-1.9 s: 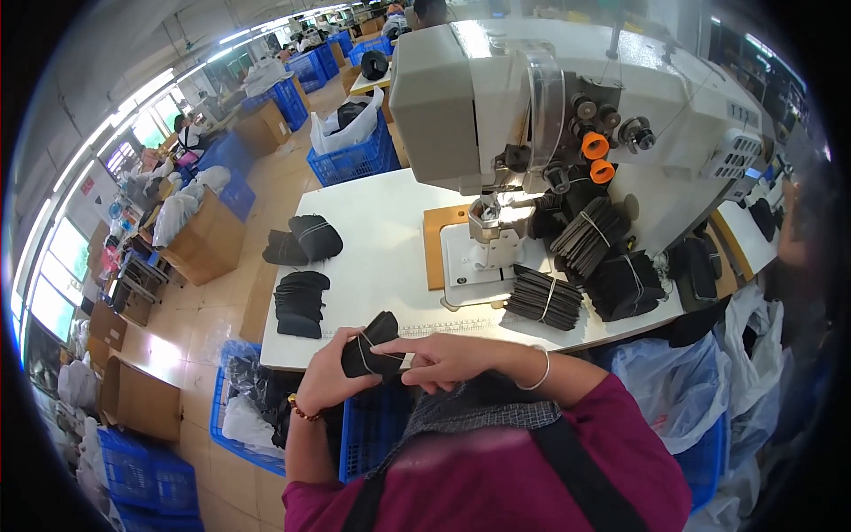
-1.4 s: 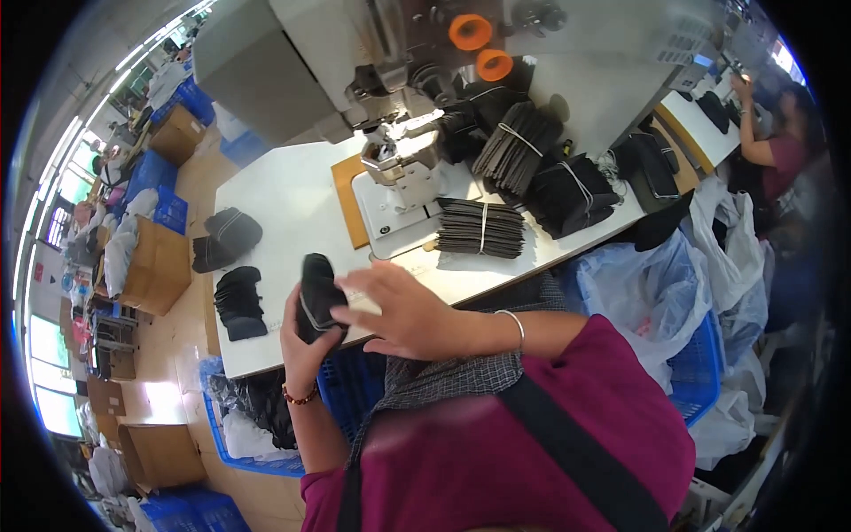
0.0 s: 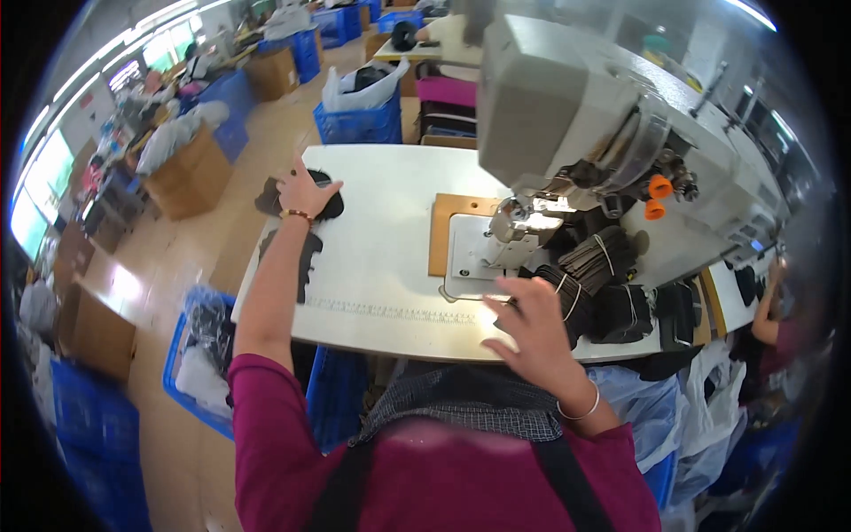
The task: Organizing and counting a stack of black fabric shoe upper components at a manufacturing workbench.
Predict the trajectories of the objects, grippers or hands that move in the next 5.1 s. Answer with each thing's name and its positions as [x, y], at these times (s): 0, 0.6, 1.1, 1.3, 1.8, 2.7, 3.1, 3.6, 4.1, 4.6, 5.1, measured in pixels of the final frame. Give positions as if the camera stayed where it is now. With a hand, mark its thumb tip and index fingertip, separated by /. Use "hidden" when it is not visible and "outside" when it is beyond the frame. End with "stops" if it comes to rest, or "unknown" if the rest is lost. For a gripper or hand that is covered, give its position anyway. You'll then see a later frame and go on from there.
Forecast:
stack of black fabric shoe pieces: [323, 197] [384, 237] [399, 293] [400, 291] [404, 275] [372, 335] [330, 346] [314, 378] [329, 357] [334, 337] [338, 352]
thin white rubber band: hidden [376, 241] [392, 299] [393, 296] [379, 307] [347, 332] [329, 334] [369, 294] [401, 262] [405, 268] [405, 268]
left hand: [338, 185]/[294, 152] [379, 261]/[383, 197] [410, 319]/[377, 270] [409, 316]/[378, 270] [396, 310]/[381, 276] [365, 371]/[370, 300] [310, 346]/[335, 328] [269, 374]/[326, 350] [308, 368]/[332, 340] [320, 349]/[341, 323] [304, 349]/[346, 335]
right hand: [488, 344]/[489, 298] [440, 341]/[436, 307] [426, 301]/[421, 289] [423, 294]/[419, 287] [385, 300]/[384, 284] [397, 296]/[400, 297] [352, 344]/[354, 344] [350, 308]/[353, 316] [381, 288]/[380, 270] [375, 330]/[374, 313] [352, 331]/[351, 326]

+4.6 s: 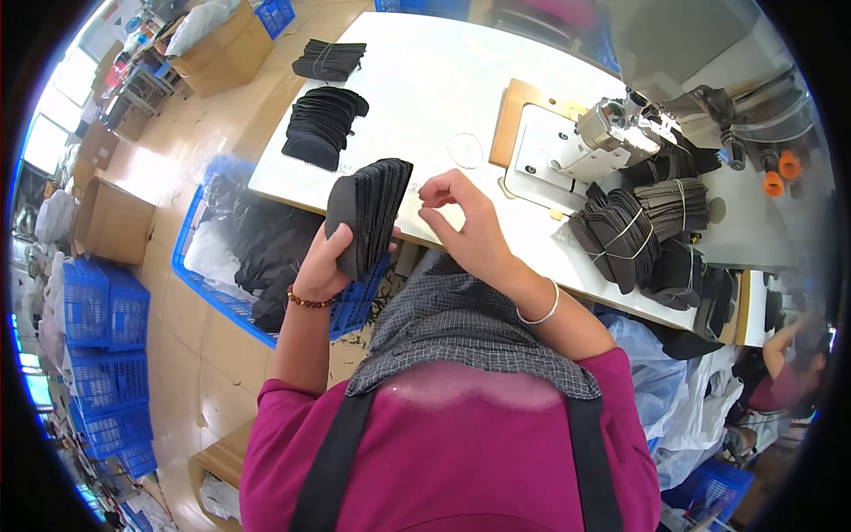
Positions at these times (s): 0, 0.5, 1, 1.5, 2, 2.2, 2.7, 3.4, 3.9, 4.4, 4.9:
stack of black fabric shoe pieces: [368, 214] [370, 232] [333, 220] [359, 219] [329, 204] [344, 204] [321, 188] [318, 190] [344, 208] [443, 193] [468, 201]
left hand: [350, 226]/[378, 199] [329, 225]/[381, 214] [291, 216]/[344, 200] [316, 216]/[360, 202] [284, 202]/[347, 183] [302, 205]/[352, 185] [283, 195]/[341, 168] [272, 201]/[332, 168] [296, 213]/[356, 179] [440, 235]/[422, 138] [454, 241]/[465, 161]
right hand: [420, 213]/[423, 192] [392, 209]/[393, 203] [355, 265]/[349, 247] [358, 238]/[357, 235] [357, 259]/[359, 247] [357, 243]/[357, 232] [371, 282]/[374, 279] [371, 298]/[376, 296] [402, 243]/[416, 241] [511, 196]/[513, 182] [481, 217]/[491, 211]

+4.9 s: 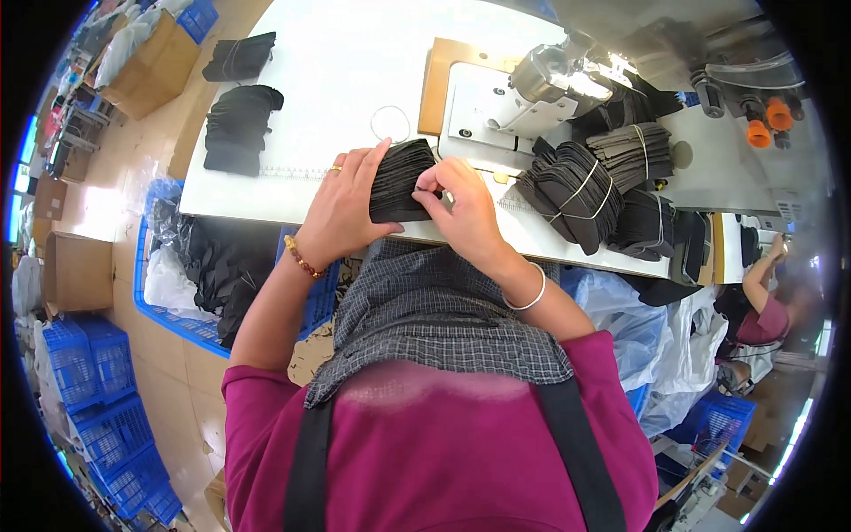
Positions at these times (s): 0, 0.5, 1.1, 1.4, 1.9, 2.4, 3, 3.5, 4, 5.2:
stack of black fabric shoe pieces: [400, 181] [370, 167] [365, 167] [368, 170] [362, 172] [357, 173] [358, 173] [364, 171] stops
left hand: [392, 225]/[389, 138] [353, 207]/[359, 122] [355, 210]/[349, 126] [359, 214]/[350, 130] [361, 217]/[341, 132] [363, 219]/[342, 129] [364, 218]/[342, 128] [362, 219]/[344, 167] [361, 217]/[351, 180] [357, 216]/[341, 171]
right hand: [416, 196]/[425, 188] [346, 290]/[330, 280] [374, 195]/[382, 186] [369, 291]/[372, 281] [380, 170]/[380, 165] [374, 174]/[376, 170] [376, 168]/[376, 164] [389, 165]/[385, 161] [378, 174]/[377, 168] [364, 289]/[371, 281]

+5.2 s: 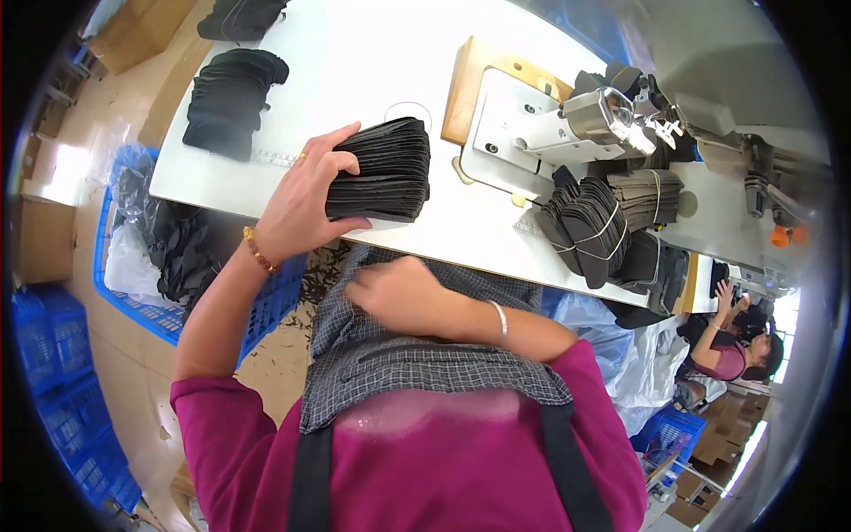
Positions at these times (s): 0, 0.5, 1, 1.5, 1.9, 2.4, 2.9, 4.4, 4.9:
stack of black fabric shoe pieces: [380, 170] [378, 170] [377, 167] [374, 192] [372, 194] [383, 171] [380, 172] [375, 184] [376, 192]
left hand: [360, 221]/[353, 171] [364, 222]/[359, 150] [367, 220]/[354, 127] [369, 229]/[337, 116] [371, 228]/[342, 115] [365, 227]/[364, 130] [364, 226]/[374, 157] [362, 230]/[374, 174] [364, 230]/[375, 175]
right hand: [358, 300]/[366, 293] [413, 200]/[415, 193] [367, 247]/[369, 244] [342, 177]/[331, 178] [346, 176]/[345, 171] [354, 312]/[354, 302] [418, 152]/[419, 150] [384, 160]/[391, 159] [378, 160]/[383, 159]

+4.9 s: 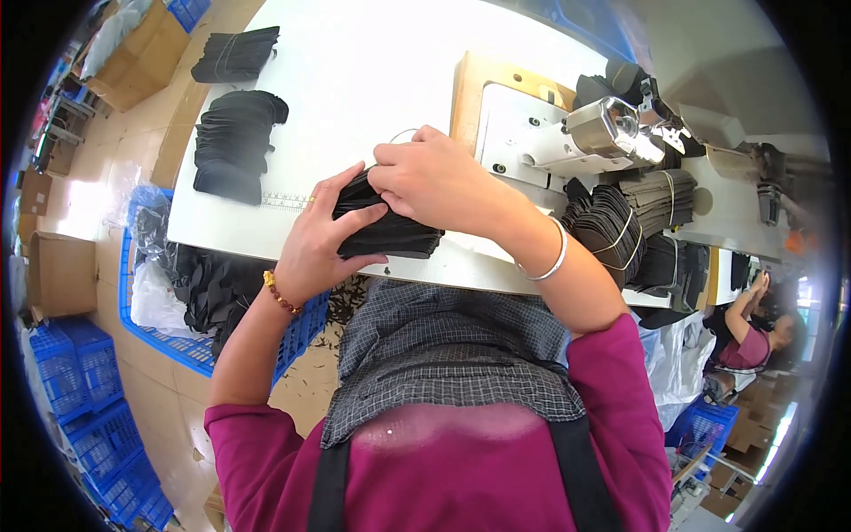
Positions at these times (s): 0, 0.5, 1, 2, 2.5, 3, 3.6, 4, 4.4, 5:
stack of black fabric shoe pieces: [387, 223] [391, 203] [381, 192] [381, 190] [382, 191] [381, 190] [389, 221] [423, 242] [459, 235] [432, 200]
left hand: [379, 260]/[385, 207] [375, 257]/[379, 203] [373, 237]/[348, 164] [383, 245]/[347, 149] [383, 243]/[356, 152] [382, 241]/[347, 147] [370, 270]/[298, 207] [437, 315]/[382, 235] [435, 277]/[443, 180] [411, 257]/[340, 187]
right hand: [386, 192]/[391, 190] [382, 344]/[380, 335] [415, 319]/[404, 296] [408, 249]/[399, 209] [414, 259]/[390, 231] [403, 258]/[390, 212] [406, 248]/[408, 179] [424, 305]/[438, 198] [458, 305]/[490, 186] [421, 249]/[457, 171]

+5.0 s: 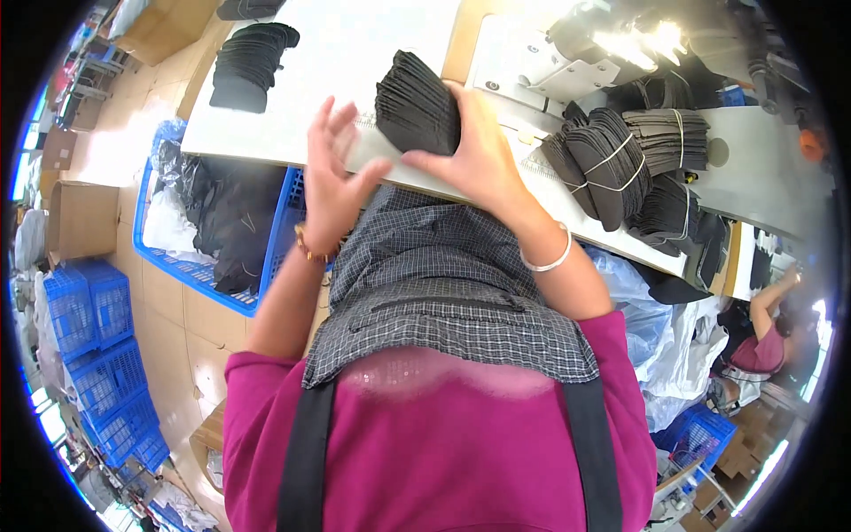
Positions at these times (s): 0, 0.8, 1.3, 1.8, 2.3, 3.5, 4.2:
stack of black fabric shoe pieces: [419, 109] [395, 215] [412, 211] [423, 207] stops
left hand: [393, 161]/[334, 98] [370, 217]/[402, 187] [380, 209]/[417, 186] [393, 210]/[422, 184] stops
right hand: [407, 157]/[445, 84] [425, 192]/[428, 173] [460, 185]/[449, 176] [464, 181]/[464, 162] [474, 182]/[466, 160] [473, 188]/[468, 163] [483, 183]/[478, 158]

